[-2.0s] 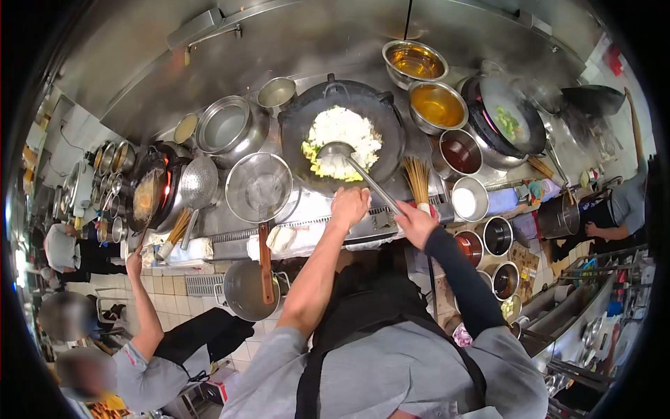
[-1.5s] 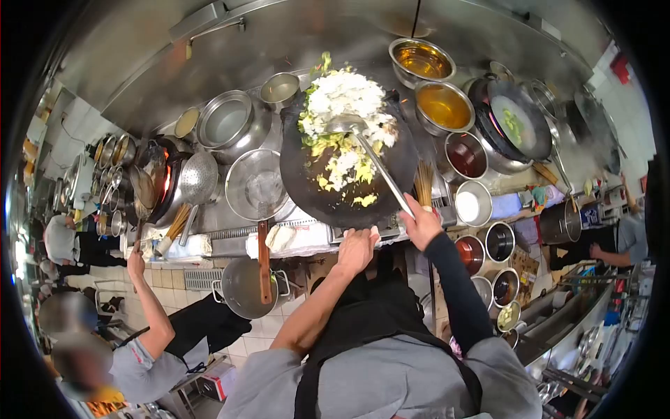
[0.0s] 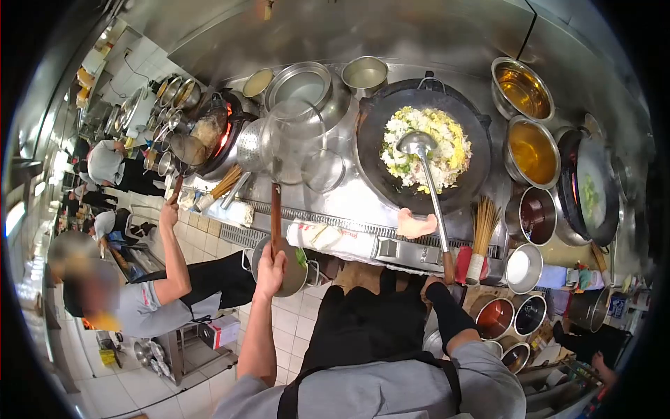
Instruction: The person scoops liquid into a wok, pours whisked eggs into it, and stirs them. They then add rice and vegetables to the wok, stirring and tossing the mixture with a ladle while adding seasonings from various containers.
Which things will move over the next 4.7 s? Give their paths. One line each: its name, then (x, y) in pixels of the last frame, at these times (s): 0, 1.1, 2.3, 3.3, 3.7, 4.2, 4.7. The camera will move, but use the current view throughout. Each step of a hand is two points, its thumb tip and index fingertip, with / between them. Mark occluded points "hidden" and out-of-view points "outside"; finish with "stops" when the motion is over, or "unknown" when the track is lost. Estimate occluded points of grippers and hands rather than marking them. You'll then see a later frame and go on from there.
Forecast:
steel ladle with wooden grip: (432, 192) (432, 192) (432, 192) (432, 192) (432, 192) (448, 220) (448, 186)
large mesh strainer with wooden handle: (290, 148) (313, 170) stops
left hand: (282, 252)/(281, 244) (287, 257)/(289, 258) (423, 227)/(424, 220) (423, 227)/(425, 221) (425, 226)/(424, 223) (434, 224)/(422, 225) (432, 225)/(423, 225)
right hand: (426, 289)/(429, 288) (427, 287)/(428, 285) (428, 286)/(429, 284) (428, 286)/(431, 284) (406, 308)/(403, 304) (451, 276)/(464, 256) (449, 236)/(457, 223)

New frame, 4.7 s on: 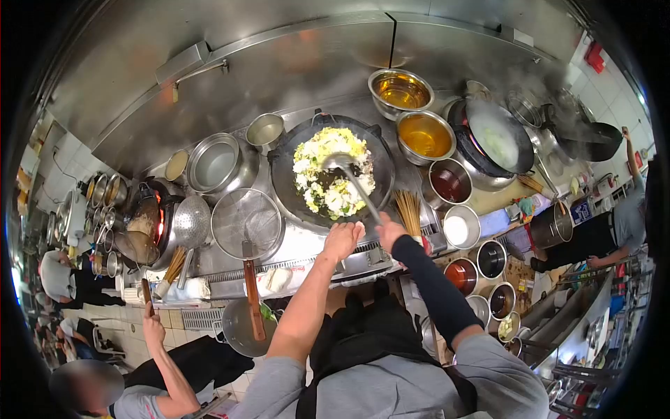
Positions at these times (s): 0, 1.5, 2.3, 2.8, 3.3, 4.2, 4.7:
steel ladle with wooden grip: (361, 194) (367, 199) (342, 137) (322, 152) (345, 159) (366, 151) (350, 177)
right hand: (378, 230)/(381, 218) (433, 216)/(405, 202) (329, 80)/(338, 91) (310, 113)/(320, 126) (344, 119)/(355, 134) (366, 127)/(379, 136) (334, 135)/(346, 146)

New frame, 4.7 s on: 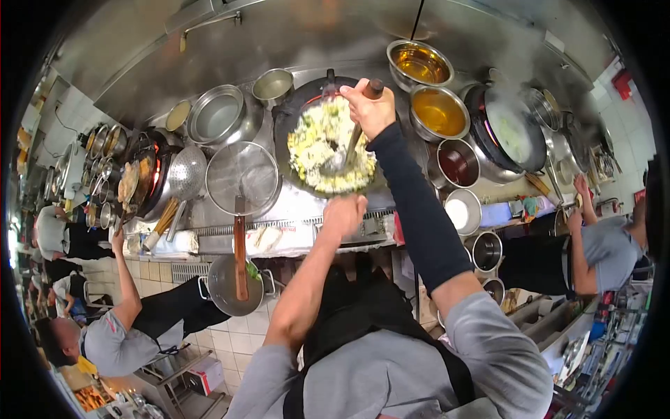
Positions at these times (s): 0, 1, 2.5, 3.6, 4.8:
large black wok: (331, 147) (331, 169) (331, 129) stops
steel ladle with wooden grip: (354, 139) (361, 129) (354, 86) (318, 127) (373, 112)
pink cloth: (355, 201) (348, 235) (351, 191) stops
left hand: (364, 198)/(354, 204) (357, 239)/(344, 239) (360, 189)/(352, 193) (358, 194)/(351, 196) (360, 197)/(350, 198)
right hand: (342, 92)/(353, 105) (380, 56)/(398, 74) (344, 35)/(352, 46) (321, 93)/(334, 108) (385, 78)/(394, 90)

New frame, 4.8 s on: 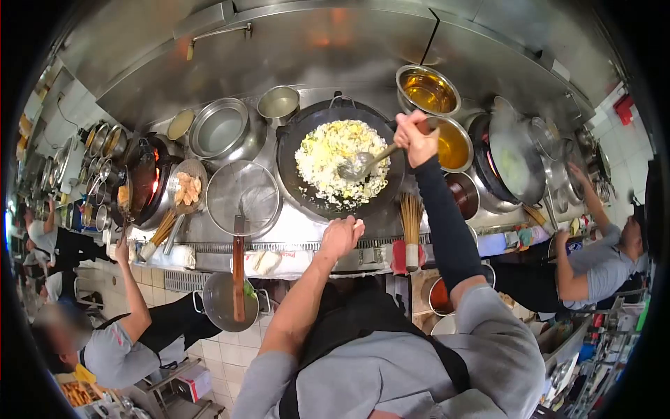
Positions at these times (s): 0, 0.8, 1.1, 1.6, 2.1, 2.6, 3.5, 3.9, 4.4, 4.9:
large black wok: (340, 161) (342, 161) (342, 161) (343, 161) (342, 161) (337, 181) (339, 181) (340, 169) (338, 158) (338, 159)
steel ladle with wooden grip: (384, 154) (382, 125) (351, 150) (377, 168) (388, 130) (358, 185) (368, 180) (389, 149) (357, 148) (348, 125)
pink cloth: (354, 224) (355, 224) (355, 223) (357, 228) (355, 224) (359, 250) (356, 249) (350, 232) (353, 225) (353, 224)
left hand: (362, 230)/(352, 230) (361, 227)/(354, 225) (362, 225)/(357, 224) (361, 227)/(353, 228) (362, 224)/(353, 227) (367, 254)/(358, 254) (364, 248)/(353, 249) (357, 234)/(349, 235) (359, 225)/(351, 226) (359, 226)/(352, 228)
right hand: (399, 119)/(408, 132) (380, 65)/(388, 79) (339, 107)/(348, 119) (371, 139)/(380, 149) (395, 81)/(401, 97) (364, 149)/(372, 164) (384, 125)/(392, 139) (410, 73)/(422, 93) (351, 106)/(359, 118) (353, 93)/(360, 107)

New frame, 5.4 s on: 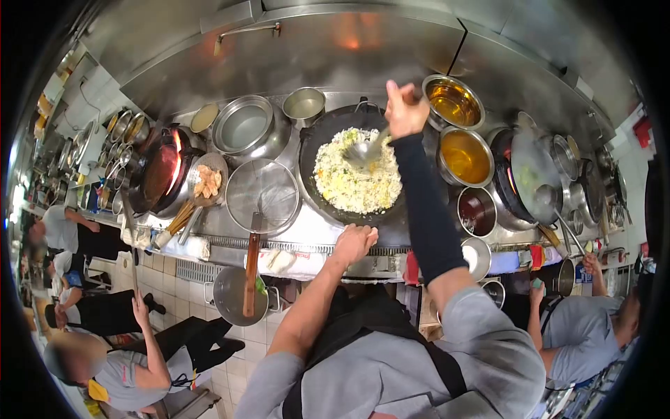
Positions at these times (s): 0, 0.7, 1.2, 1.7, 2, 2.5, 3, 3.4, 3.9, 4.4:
large black wok: (360, 168) (360, 171) (360, 171) (363, 172) (363, 170) (365, 169) (354, 204) (359, 215) (358, 221) (360, 193)
steel ladle with wooden grip: (381, 137) (357, 165) (368, 181) (386, 195) (400, 180) (411, 160) (387, 211) (396, 177) (405, 197) (411, 169)
pink cloth: (370, 233) (369, 232) (369, 233) (370, 234) (371, 233) (371, 234) (375, 256) (368, 288) (367, 286) (368, 258)
left hand: (378, 235)/(368, 238) (376, 235)/(367, 238) (377, 234)/(368, 236) (377, 236)/(367, 238) (377, 235)/(368, 237) (380, 234)/(368, 239) (381, 252)/(369, 255) (374, 292)/(365, 292) (374, 292)/(360, 289) (374, 261)/(364, 259)
right hand: (388, 84)/(394, 102) (365, 115)/(371, 132) (385, 149)/(390, 166) (393, 187)/(398, 200) (406, 176)/(410, 185) (413, 126)/(425, 139) (385, 154)/(393, 172) (433, 106)/(436, 136) (449, 130)/(453, 156) (441, 110)/(451, 130)

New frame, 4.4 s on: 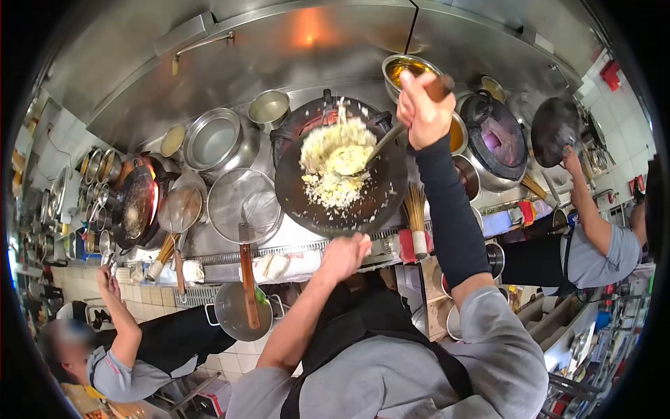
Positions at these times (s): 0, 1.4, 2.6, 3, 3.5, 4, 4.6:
large black wok: (340, 180) (335, 156) stops
steel ladle with wooden grip: (387, 139) (341, 127) (354, 161) (366, 180) (406, 135) (370, 135) (378, 125)
pink cloth: (361, 243) (359, 218) stops
left hand: (369, 245)/(358, 245) (366, 218)/(358, 221) stops
right hand: (405, 77)/(419, 95) (335, 86)/(345, 97) (356, 119)/(365, 136) (362, 173)/(373, 180) (423, 93)/(429, 106) (368, 72)/(380, 84) (390, 63)/(400, 74)

